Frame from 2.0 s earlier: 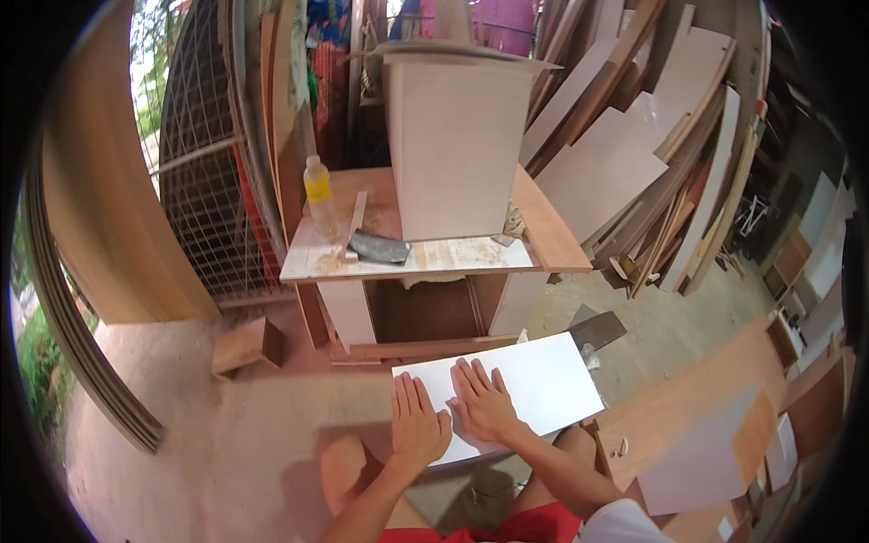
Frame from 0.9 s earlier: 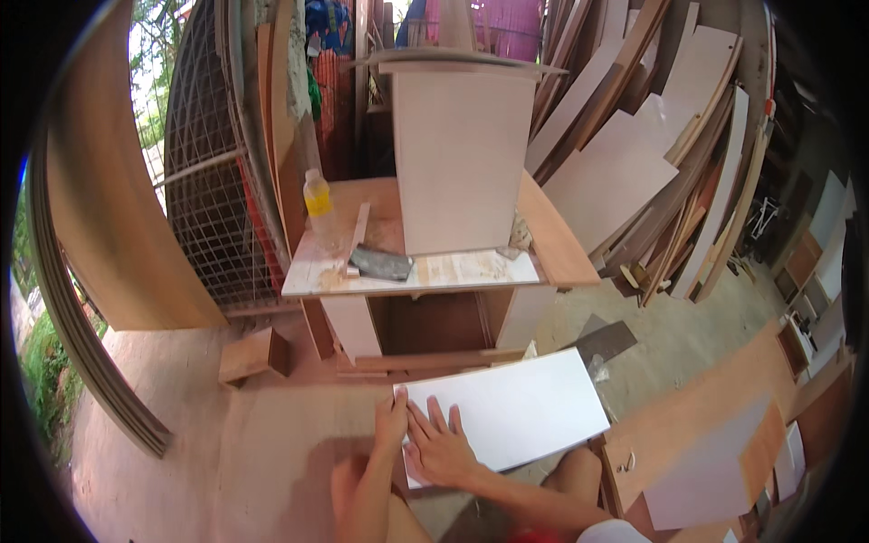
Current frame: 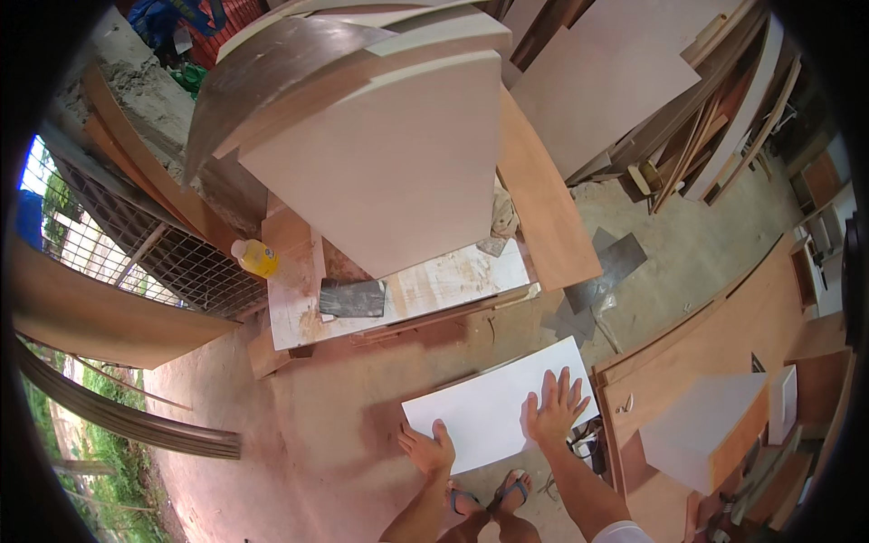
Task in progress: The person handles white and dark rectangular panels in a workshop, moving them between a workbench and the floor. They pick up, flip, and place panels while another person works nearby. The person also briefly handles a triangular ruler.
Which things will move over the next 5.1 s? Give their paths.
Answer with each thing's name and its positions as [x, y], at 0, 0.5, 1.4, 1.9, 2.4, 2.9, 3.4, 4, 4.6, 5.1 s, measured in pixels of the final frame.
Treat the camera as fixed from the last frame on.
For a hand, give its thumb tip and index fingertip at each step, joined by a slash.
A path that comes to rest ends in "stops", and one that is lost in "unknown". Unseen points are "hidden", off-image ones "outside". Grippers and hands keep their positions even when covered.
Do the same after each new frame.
dark laminate sheet with one white side: [272, 75] [272, 75] [271, 73] [206, 67] hidden hidden hidden hidden hidden hidden
left hand: [438, 424]/[407, 424] [451, 443]/[410, 434] [245, 104]/[242, 136] [189, 73]/[200, 58] unknown
right hand: [533, 397]/[552, 374] [534, 396]/[553, 372] [580, 509]/[579, 517] [206, 330]/[235, 333] unknown

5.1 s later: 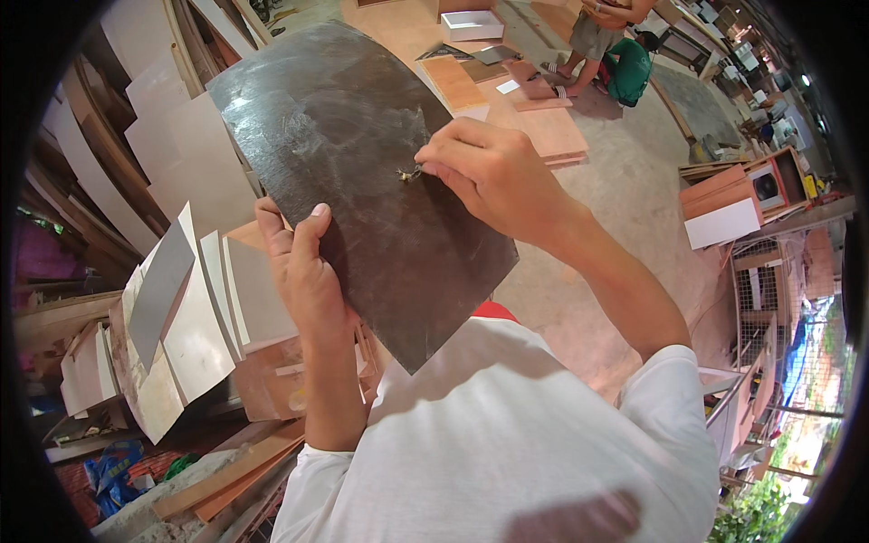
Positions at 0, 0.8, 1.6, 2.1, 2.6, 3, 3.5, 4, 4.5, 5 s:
dark laminate sheet with one white side: [364, 183] [422, 224] [588, 219] [601, 161] [648, 96] [659, 62] [662, 42] [651, 61] [640, 67] [621, 46]
left hand: [317, 208]/[296, 189] [356, 248]/[342, 210] [584, 229]/[530, 202] [596, 159]/[560, 139] [635, 82]/[622, 70] [653, 63]/[642, 54] [672, 70]/[657, 54] [654, 72]/[637, 58] [646, 78]/[622, 62] [632, 78]/[619, 67]
right hand: [435, 168]/[432, 160] [480, 245]/[481, 230] [662, 280]/[665, 282] [665, 255]/[664, 254] [700, 181]/[699, 179] [680, 81]/[683, 78] [679, 75]/[680, 75] [683, 78]/[682, 75] [675, 81]/[673, 76] [657, 59]/[652, 47]

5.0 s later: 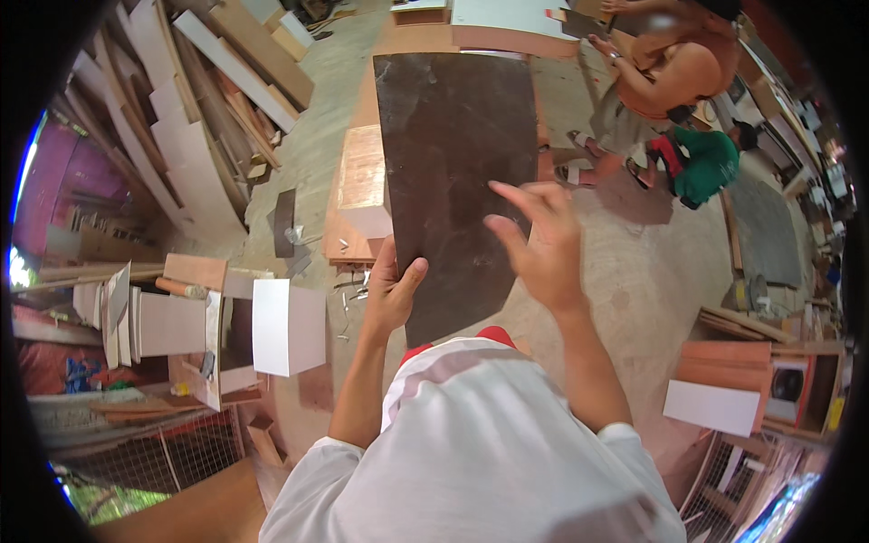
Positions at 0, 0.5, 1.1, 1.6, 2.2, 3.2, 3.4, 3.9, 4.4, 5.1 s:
dark laminate sheet with one white side: [456, 176] [411, 162] [318, 202] [320, 241] [301, 241] [315, 260] [320, 264] [339, 296] [347, 246] [488, 226]
left hand: [421, 261]/[415, 230] [368, 274]/[363, 234] [273, 239]/[281, 215] [265, 239]/[272, 217] [258, 272]/[257, 246] [264, 278]/[270, 254] [266, 275]/[272, 254] [310, 289]/[313, 275] [310, 256]/[329, 256] [346, 228]/[344, 234]
right hand: [491, 226]/[501, 188] [324, 258]/[321, 195] [423, 217]/[443, 196] [385, 267]/[383, 251] [380, 277]/[430, 240] [411, 274]/[426, 248] [465, 284]/[481, 256] [395, 331]/[361, 300] [401, 269]/[382, 246] [505, 243]/[521, 249]

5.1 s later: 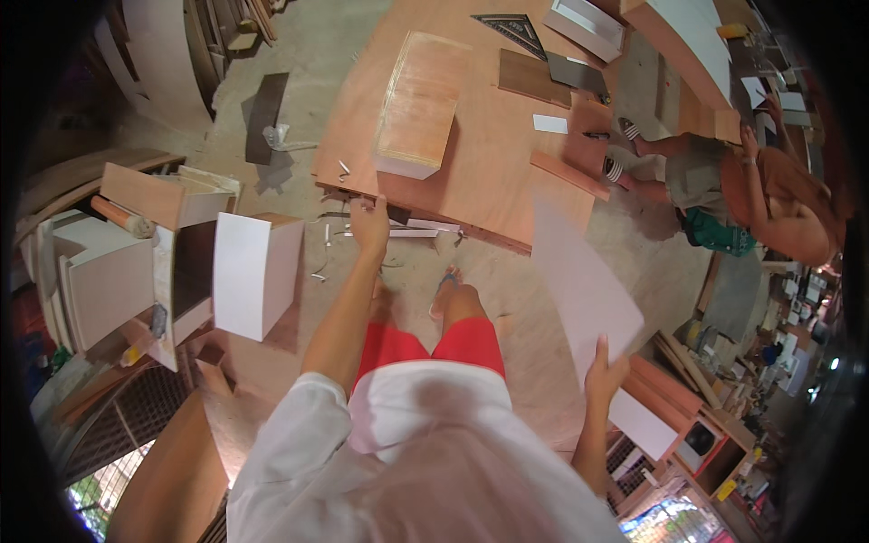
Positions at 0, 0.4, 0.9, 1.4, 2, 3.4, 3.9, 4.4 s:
dark laminate sheet with one white side: [584, 292] [567, 319] [568, 305] [565, 297] [557, 294] [538, 300] [512, 279] [528, 205]
left hand: [381, 198]/[372, 199] [407, 164]/[387, 146] [396, 147]/[362, 164] [401, 149]/[358, 158] [412, 160]/[376, 176] [266, 275]/[272, 283] [158, 319]/[170, 309] [162, 111]/[179, 88]
right hand: [603, 337]/[607, 336] [587, 355]/[589, 359] [596, 333]/[594, 339] [591, 326]/[589, 329] [583, 324]/[583, 328] [560, 345]/[562, 343] [535, 319]/[539, 316] [536, 223]/[545, 225]

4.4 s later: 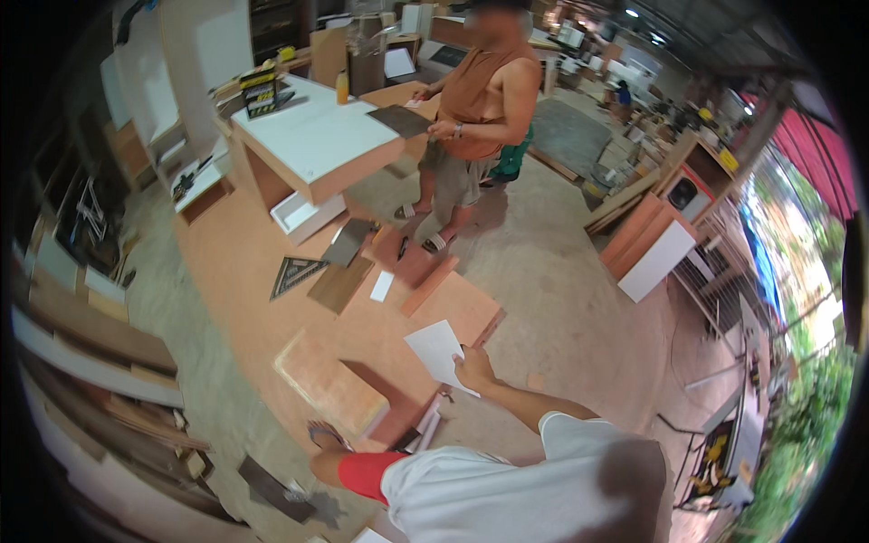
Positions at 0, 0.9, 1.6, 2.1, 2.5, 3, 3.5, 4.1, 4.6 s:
dark laminate sheet with one white side: [443, 356] [385, 335] [328, 408] [293, 458] [266, 497] [251, 507] [314, 484] [375, 455] [347, 383]
left hand: [251, 542]/[241, 523] [125, 220]/[145, 204] [270, 171]/[285, 189] [296, 176]/[312, 185] [315, 190]/[318, 201] [312, 206]/[313, 211] [252, 164]/[253, 164] [226, 158]/[233, 164] [226, 163]/[233, 166]
right hand: [457, 356]/[461, 348] [399, 341]/[413, 340] [305, 447]/[321, 462] [198, 515]/[211, 542] [217, 518]/outside [214, 522]/outside [305, 510]/[318, 525] [358, 489]/[368, 502] [325, 424]/[344, 439]

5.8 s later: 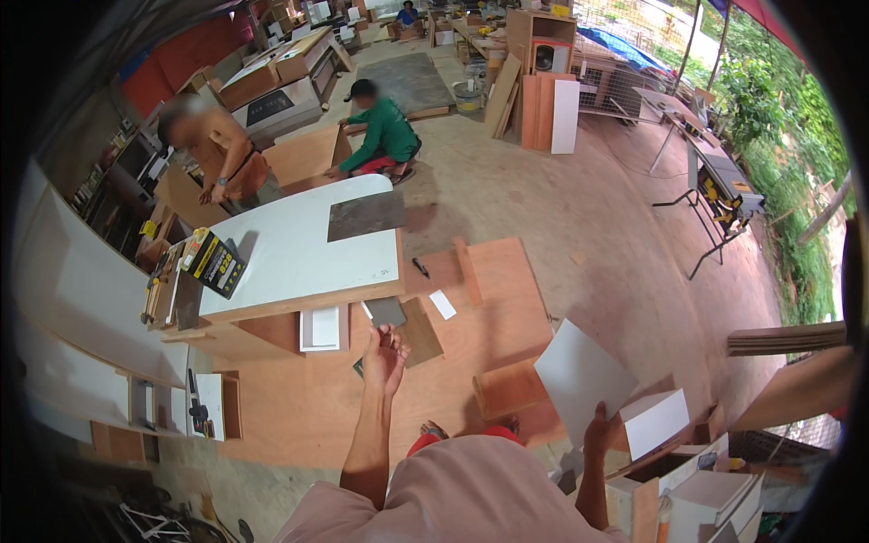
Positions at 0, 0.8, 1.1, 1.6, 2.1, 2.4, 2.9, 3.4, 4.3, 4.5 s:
dark laminate sheet with one white side: [581, 380] [559, 364] [554, 363] [552, 362] [544, 364] [539, 365] [537, 367] [534, 370] [519, 369] [525, 341]
left hand: [371, 326]/[383, 331] [349, 350]/[359, 352] [358, 352]/[361, 355] [345, 351]/[357, 365] [364, 348]/[375, 360] [376, 353]/[381, 353] [348, 353]/[361, 369] [371, 356]/[374, 361] [352, 361]/[359, 363] [357, 362]/[360, 362]
right hand: [603, 402]/[605, 401] [585, 385]/[588, 381] [580, 384]/[582, 379] [578, 383]/[580, 378] [570, 385]/[573, 377] [568, 383]/[570, 375] [564, 382]/[566, 376] [560, 381]/[562, 376] [557, 381]/[561, 368] [589, 377]/[586, 372]

